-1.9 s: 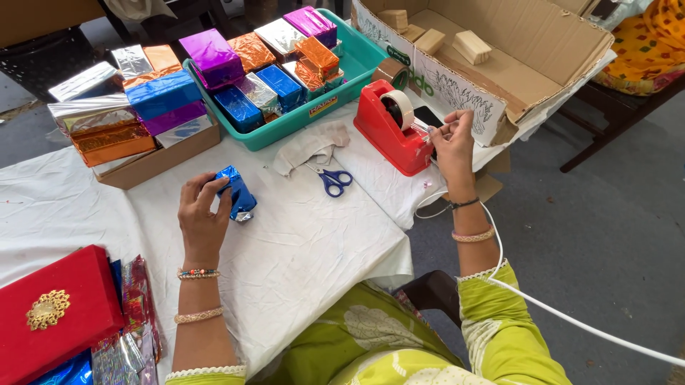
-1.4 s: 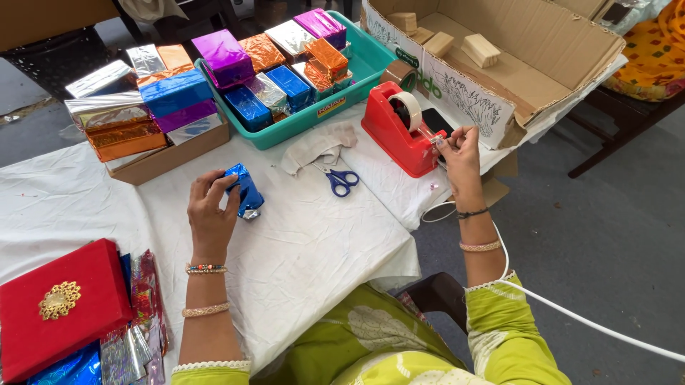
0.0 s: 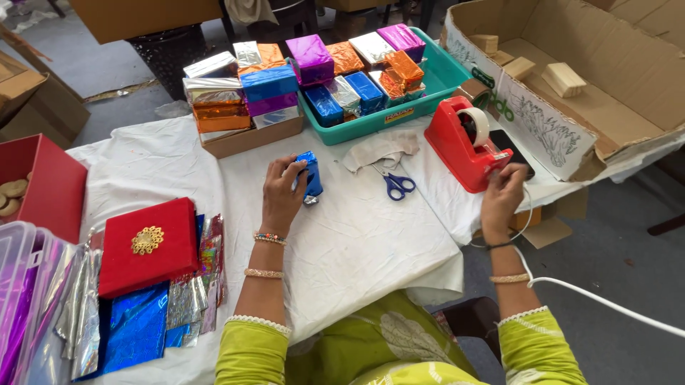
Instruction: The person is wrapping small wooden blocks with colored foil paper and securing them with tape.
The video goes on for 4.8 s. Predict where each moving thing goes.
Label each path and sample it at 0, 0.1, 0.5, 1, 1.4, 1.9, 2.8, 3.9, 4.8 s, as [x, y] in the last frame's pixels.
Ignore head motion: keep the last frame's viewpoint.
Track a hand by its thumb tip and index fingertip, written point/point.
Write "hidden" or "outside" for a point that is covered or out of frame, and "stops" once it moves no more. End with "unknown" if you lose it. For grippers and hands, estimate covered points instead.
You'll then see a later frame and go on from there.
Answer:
blue foil-wrapped block: [309, 176] [309, 176] [311, 179] [311, 183] [311, 182] [311, 181] [304, 175] [284, 160] [312, 168]
left hand: [304, 171]/[304, 162] [304, 171]/[303, 163] [307, 174]/[303, 169] [307, 176]/[303, 170] [309, 175]/[302, 170] [308, 176]/[301, 160] [297, 170]/[288, 161] [254, 160]/[235, 159] [309, 177]/[300, 162]
right hand: [496, 170]/[505, 174] [493, 175]/[502, 179] [371, 156]/[379, 150] [306, 162]/[306, 150] [308, 167]/[304, 151] [311, 165]/[313, 142] [323, 147]/[311, 157] [314, 150]/[317, 135] [316, 158]/[317, 126]

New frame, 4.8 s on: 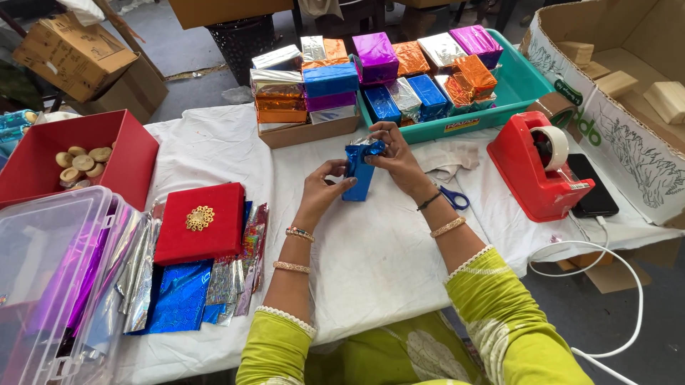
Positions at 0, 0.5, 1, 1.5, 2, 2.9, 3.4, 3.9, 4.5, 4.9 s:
blue foil-wrapped block: [360, 171] [362, 176] [361, 170] [357, 173] [352, 175] [351, 175] [349, 175] [349, 171] [349, 172] [345, 164]
left hand: [356, 180]/[348, 163] [364, 182]/[354, 160] [360, 177]/[347, 156] [355, 171]/[348, 158] [349, 170]/[345, 163] [346, 168]/[343, 163] [342, 163]/[339, 161] [344, 166]/[325, 152] [345, 163]/[327, 146] [337, 149]/[329, 131]
right hand: [366, 161]/[371, 129] [360, 158]/[370, 152] [372, 157]/[376, 121] [360, 167]/[359, 139] [365, 155]/[364, 151] [360, 153]/[374, 139] [349, 164]/[363, 144] [349, 163]/[365, 144] [354, 157]/[369, 140] [354, 143]/[362, 126]

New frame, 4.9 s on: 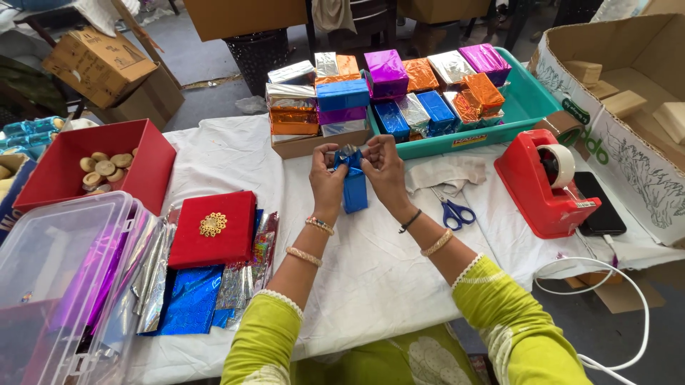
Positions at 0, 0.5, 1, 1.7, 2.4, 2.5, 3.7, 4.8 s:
blue foil-wrapped block: [352, 180] [343, 161] [343, 164] [340, 165] [334, 165] [335, 166] [337, 170] [346, 169]
left hand: [345, 164]/[337, 148] [336, 148]/[329, 132] [338, 148]/[329, 132] [339, 144]/[326, 130] [319, 133]/[314, 129] [317, 135]/[311, 134] [324, 153]/[322, 154] [342, 168]/[344, 156]
right hand: [362, 159]/[370, 143] [346, 131]/[355, 118] [354, 125]/[367, 109] [344, 148]/[352, 132] [345, 157]/[334, 140] [345, 158]/[334, 140] [346, 161]/[331, 144] [351, 149]/[348, 130]

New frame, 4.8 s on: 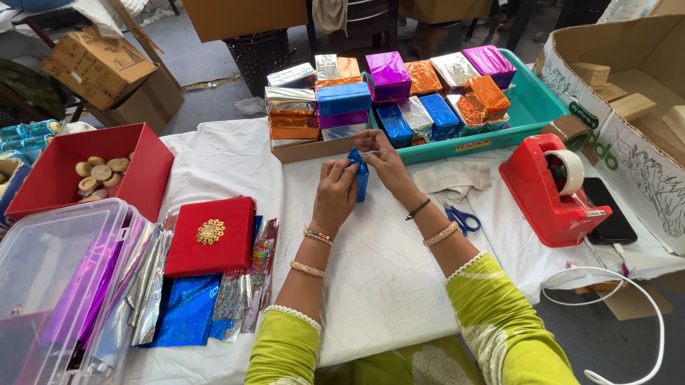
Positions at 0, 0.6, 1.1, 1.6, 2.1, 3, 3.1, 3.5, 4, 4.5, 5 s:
left hand: [355, 176]/[357, 164] [353, 177]/[355, 163] [353, 170]/[345, 150] [355, 170]/[343, 147] [356, 170]/[342, 145] [357, 170]/[342, 145] [356, 170]/[342, 145] [356, 170]/[342, 146] [358, 171]/[346, 163] [357, 171]/[352, 162] [359, 173]/[356, 162]

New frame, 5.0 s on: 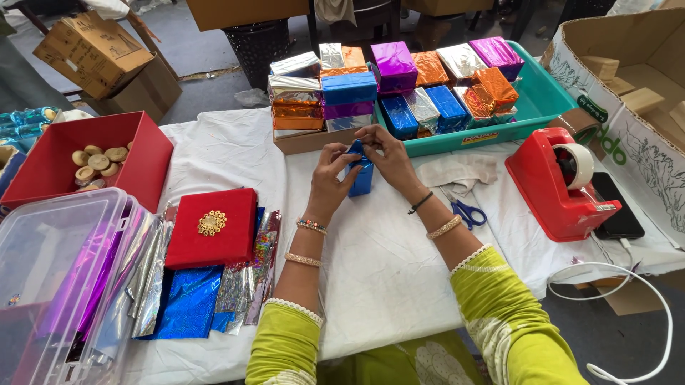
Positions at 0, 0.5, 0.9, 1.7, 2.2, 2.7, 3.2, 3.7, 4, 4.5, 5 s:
right hand: [363, 147]/[358, 134] [363, 138]/[361, 133] [363, 149]/[363, 128] [365, 157]/[365, 137] [364, 152]/[366, 135] [364, 166]/[360, 144] [362, 164]/[362, 152] [370, 157]/[367, 144] [367, 160]/[363, 145] stops

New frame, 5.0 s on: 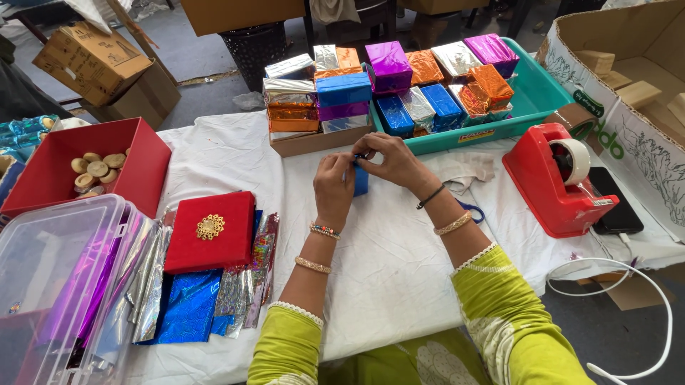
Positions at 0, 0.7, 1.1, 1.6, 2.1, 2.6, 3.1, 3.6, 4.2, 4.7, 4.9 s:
piece of clear tape: hidden hidden hidden hidden hidden [585, 178] [594, 176] [595, 194] [594, 197] [564, 221] [514, 210]
right hand: [358, 160]/[355, 149] [361, 163]/[360, 158] [361, 170]/[359, 162] [379, 154]/[381, 138] [572, 172]/[575, 168] [592, 183]/[599, 183] [606, 179]/[604, 184] [610, 195]/[618, 193] [601, 203]/[595, 204] [560, 216]/[567, 216] [486, 199]/[492, 194]

